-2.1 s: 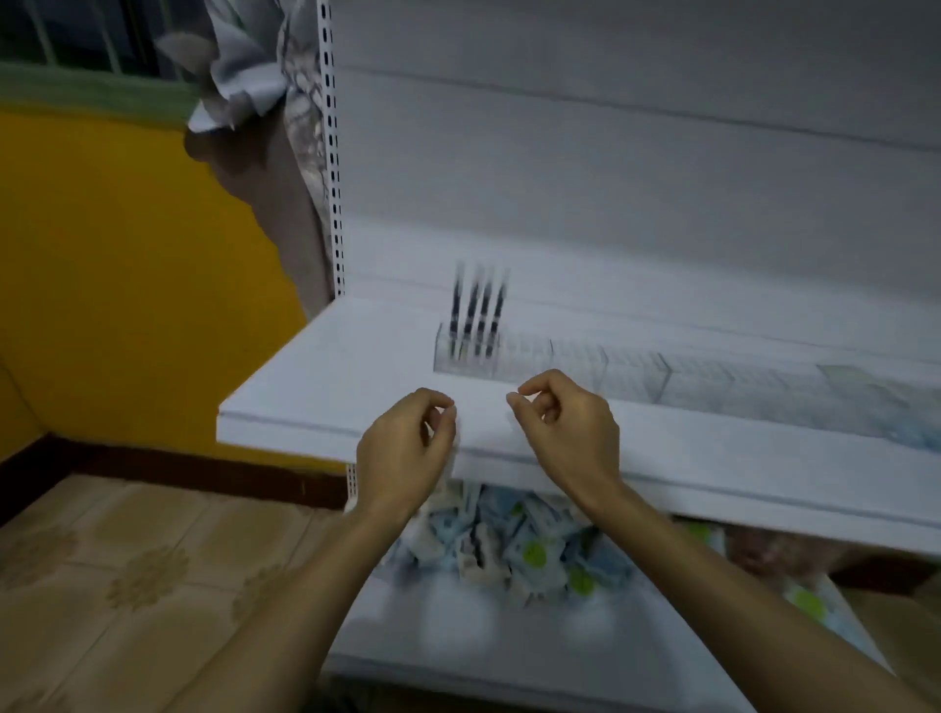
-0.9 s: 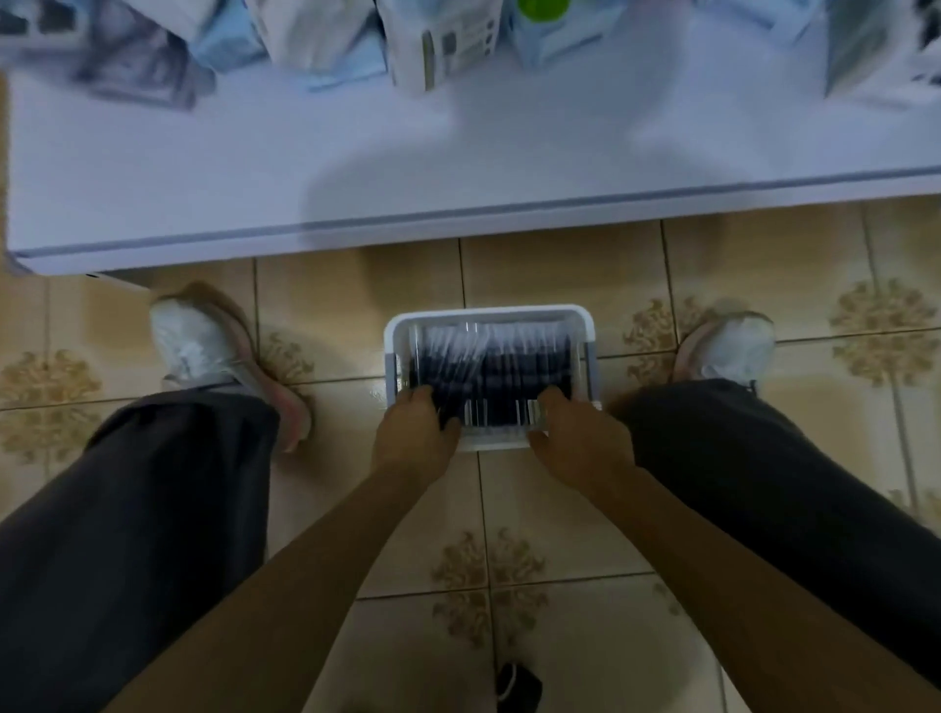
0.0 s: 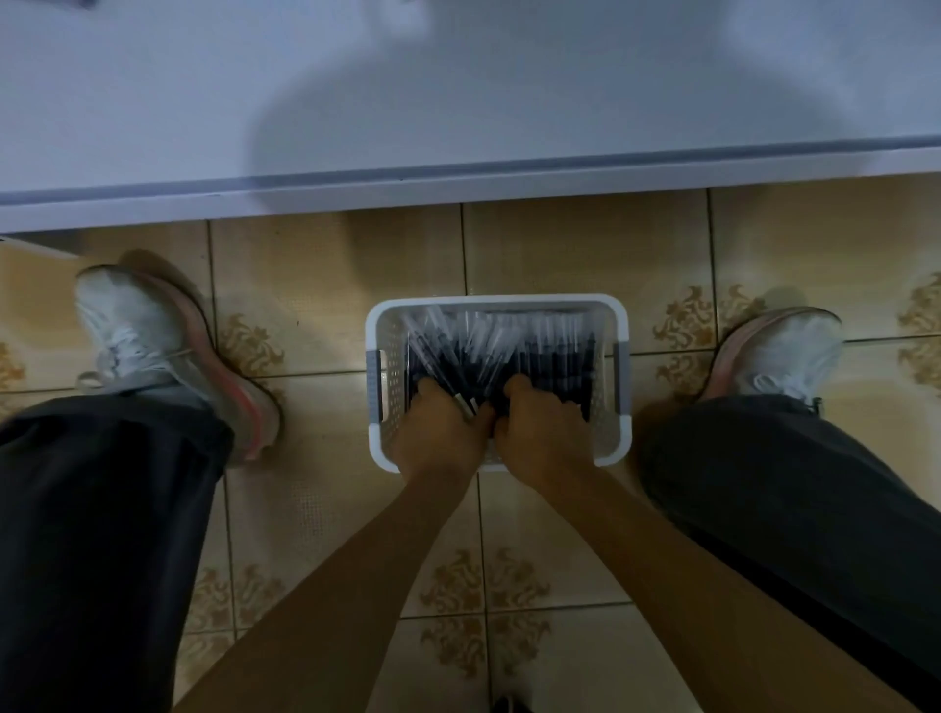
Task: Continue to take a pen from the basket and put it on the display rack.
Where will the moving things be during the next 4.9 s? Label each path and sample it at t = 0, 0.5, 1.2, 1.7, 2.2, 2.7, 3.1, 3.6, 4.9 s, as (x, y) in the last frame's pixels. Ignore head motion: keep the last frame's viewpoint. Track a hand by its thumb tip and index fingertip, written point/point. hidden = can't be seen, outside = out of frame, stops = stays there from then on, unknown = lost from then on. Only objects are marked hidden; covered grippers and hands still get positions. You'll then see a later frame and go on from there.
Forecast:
left hand: (490, 391)/(439, 377) (469, 395)/(468, 396) unknown
right hand: (501, 401)/(507, 393) (508, 379)/(510, 387) unknown

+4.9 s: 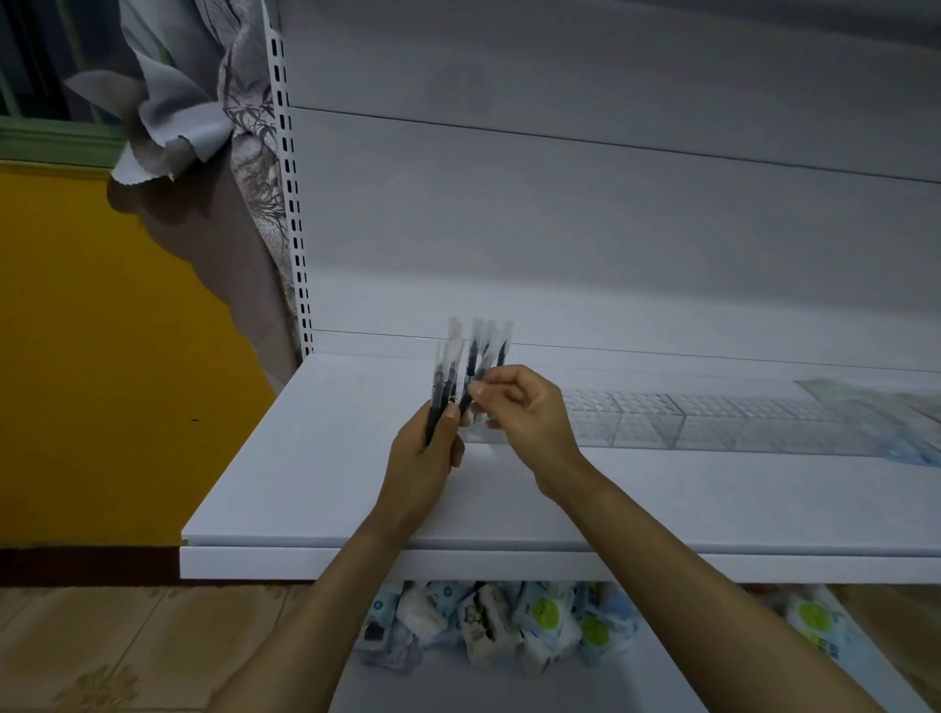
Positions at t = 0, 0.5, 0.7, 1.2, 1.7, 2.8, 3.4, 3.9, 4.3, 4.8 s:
black pen with clear cap: (473, 382) (530, 335) (515, 345) (496, 374) (499, 373) hidden hidden hidden hidden hidden
black pen with clear cap: hidden hidden hidden hidden hidden (477, 404) (500, 348) (456, 376) stops
black pen with clear cap: hidden hidden hidden hidden hidden hidden (398, 391) (403, 410) stops
bunch of black pens: (441, 397) (409, 390) (407, 390) (405, 389) (407, 390) (462, 411) hidden hidden hidden hidden
left hand: (452, 404)/(465, 431) (430, 390)/(445, 394) (425, 392)/(438, 410) (423, 394)/(437, 415) (423, 396)/(440, 402) (478, 421)/(485, 436) (404, 398)/(422, 390) (409, 397)/(417, 406) (409, 398)/(415, 404) (418, 401)/(422, 409)
right hand: (475, 386)/(478, 385) (536, 337)/(537, 329) (520, 348)/(521, 342) (504, 375)/(503, 371) (503, 378)/(507, 373) (471, 404)/(470, 418) (499, 351)/(502, 355) (453, 369)/(464, 371) (450, 378)/(467, 376) (450, 376)/(468, 378)

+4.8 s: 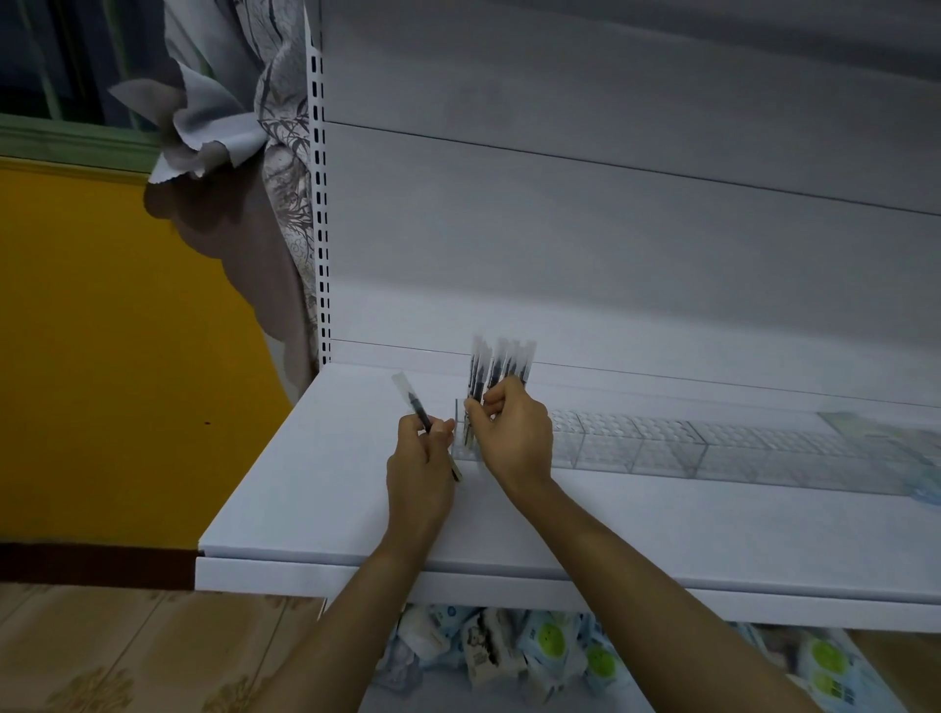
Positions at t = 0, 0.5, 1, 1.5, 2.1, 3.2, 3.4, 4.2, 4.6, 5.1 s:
black pen with clear cap: (428, 426) (463, 430) (545, 383) (503, 367) (489, 396) (491, 398) (491, 398) hidden hidden hidden
left hand: (439, 417)/(442, 426) (475, 428)/(480, 435) (457, 436)/(450, 404) (475, 443)/(466, 406) (477, 440)/(471, 407) (475, 440)/(467, 408) (471, 448)/(437, 405) outside outside outside
right hand: (472, 394)/(489, 396) (483, 415)/(476, 412) (548, 374)/(546, 361) (514, 356)/(507, 345) (500, 377)/(497, 371) (509, 400)/(511, 386) (523, 425)/(527, 411) outside outside outside

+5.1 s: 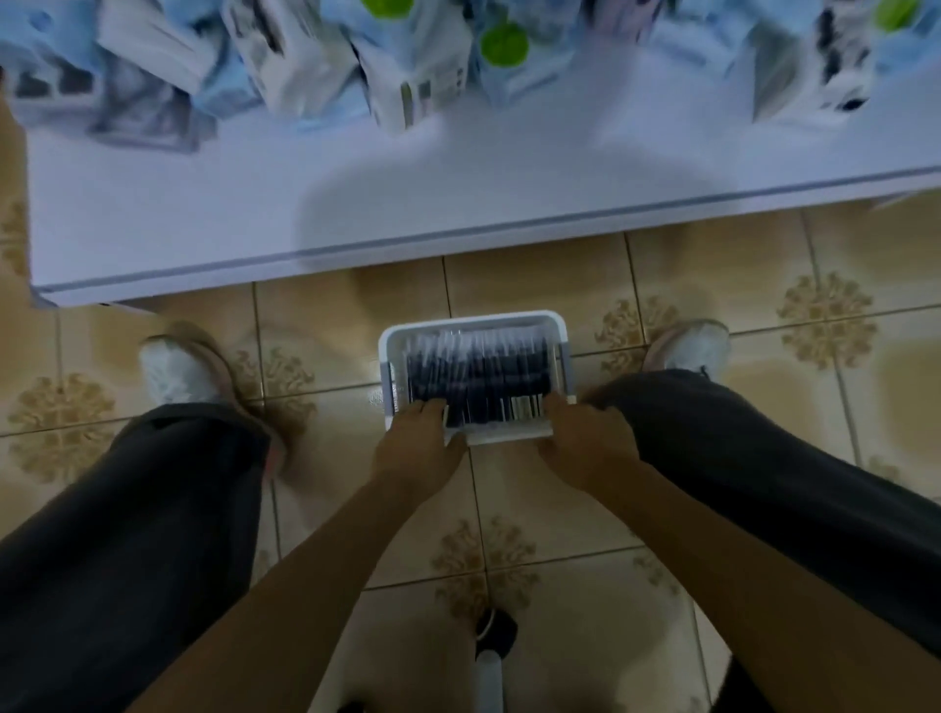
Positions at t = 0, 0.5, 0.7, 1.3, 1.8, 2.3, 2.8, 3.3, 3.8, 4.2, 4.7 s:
bunch of black pens: hidden hidden hidden (459, 376) (454, 375) (436, 377) (482, 356) hidden hidden hidden hidden
left hand: (461, 427)/(445, 402) (471, 408)/(436, 401) (483, 402)/(459, 403) (475, 400)/(463, 405) (477, 397)/(476, 404) (448, 392)/(454, 412) (513, 406)/(509, 420) outside/(433, 75) unknown
right hand: (538, 427)/(542, 390) (507, 402)/(518, 389) (496, 388)/(505, 391) (487, 387)/(485, 402) (482, 394)/(478, 400) (498, 386)/(500, 380) (439, 319)/(425, 331) unknown

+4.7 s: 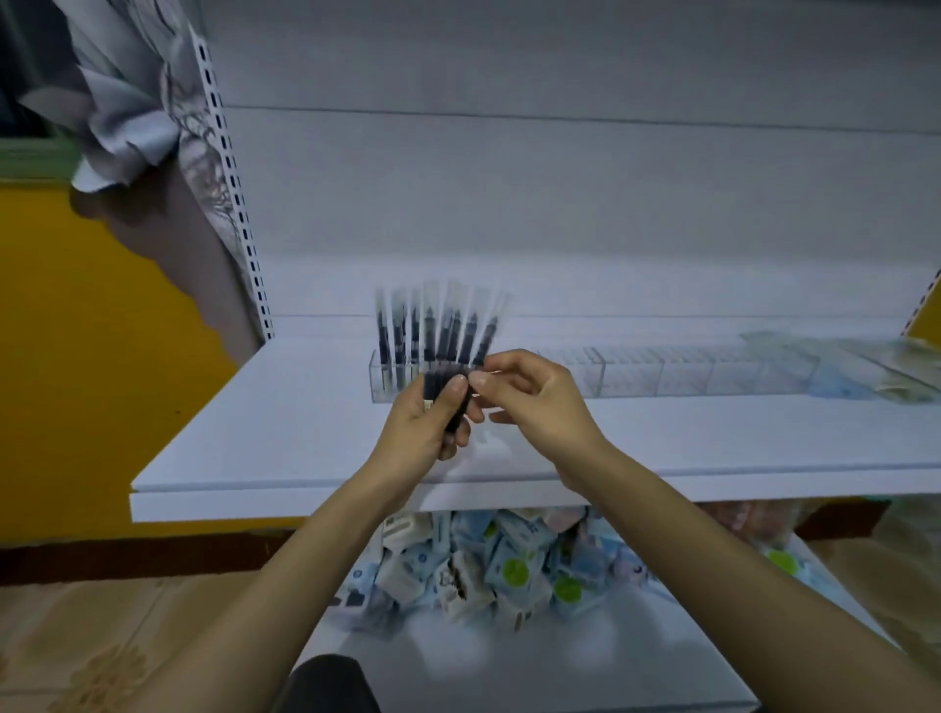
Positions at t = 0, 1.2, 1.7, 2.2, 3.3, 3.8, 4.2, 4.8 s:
bunch of black pens: (453, 360) (395, 349) (330, 342) (333, 344) (380, 346) (335, 342) stops
black pen with clear cap: (482, 353) (422, 344) (470, 293) (415, 325) hidden (411, 341) stops
black pen with clear cap: hidden hidden hidden hidden (405, 343) (464, 301) (433, 317) (425, 335)
left hand: (465, 374)/(478, 390) (401, 364)/(415, 376) (346, 357)/(364, 359) (350, 358)/(361, 350) (393, 363)/(404, 388) (352, 359)/(372, 357) (350, 358)/(359, 351) (349, 360)/(357, 352)
right hand: (474, 373)/(478, 373) (414, 358)/(411, 366) (462, 295)/(471, 293) (408, 324)/(420, 320) (392, 354)/(396, 365) (454, 303)/(471, 294) (430, 320)/(440, 303) (423, 331)/(433, 326)

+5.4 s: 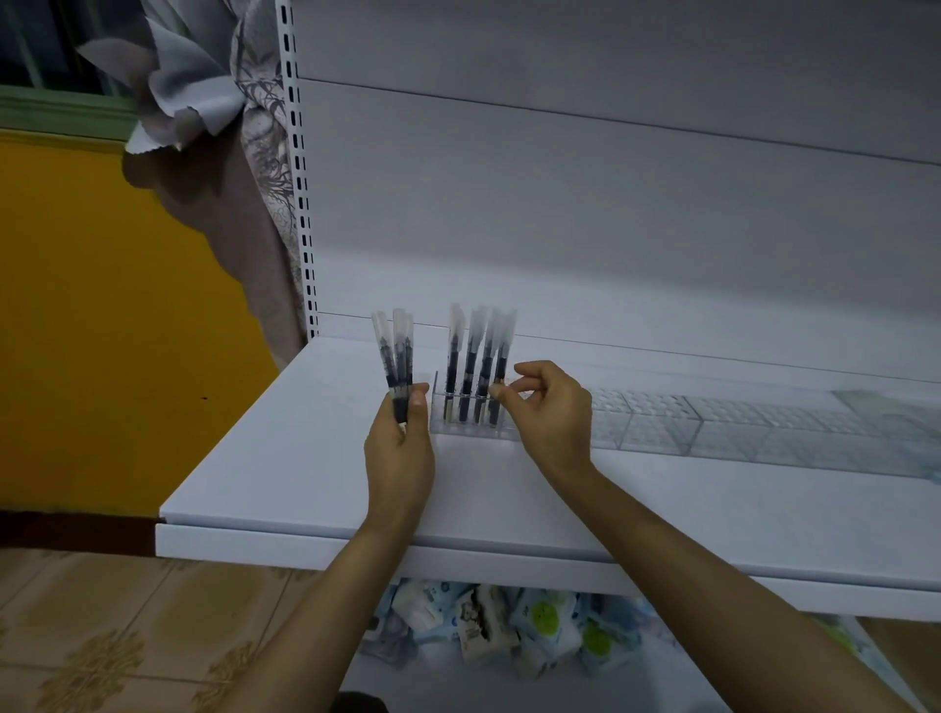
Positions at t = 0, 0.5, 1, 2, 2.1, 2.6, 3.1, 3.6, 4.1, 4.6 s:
bunch of black pens: (398, 368) (588, 414) (567, 383) (496, 375) (495, 374) (493, 373) (493, 375) (495, 378) (513, 381) (494, 377)
black pen with clear cap: hidden hidden (614, 392) (552, 310) (541, 325) (518, 358) stops
black pen with clear cap: hidden hidden hidden hidden hidden hidden hidden hidden (537, 368) (565, 332)
left hand: (418, 389)/(427, 380) (603, 450)/(594, 479) (579, 419)/(598, 427) (504, 405)/(523, 410) (504, 405)/(523, 409) (504, 404)/(523, 405) (503, 403)/(524, 404) (506, 403)/(526, 406) (529, 405)/(548, 415) (506, 396)/(517, 431)
right hand: (496, 381)/(514, 370) (571, 403)/(550, 407) (580, 391)/(566, 394) (541, 319)/(545, 308) (530, 334)/(533, 323) (504, 381)/(520, 366) (511, 372)/(516, 361) (522, 374)/(530, 346) (525, 391)/(520, 391) (560, 338)/(561, 323)

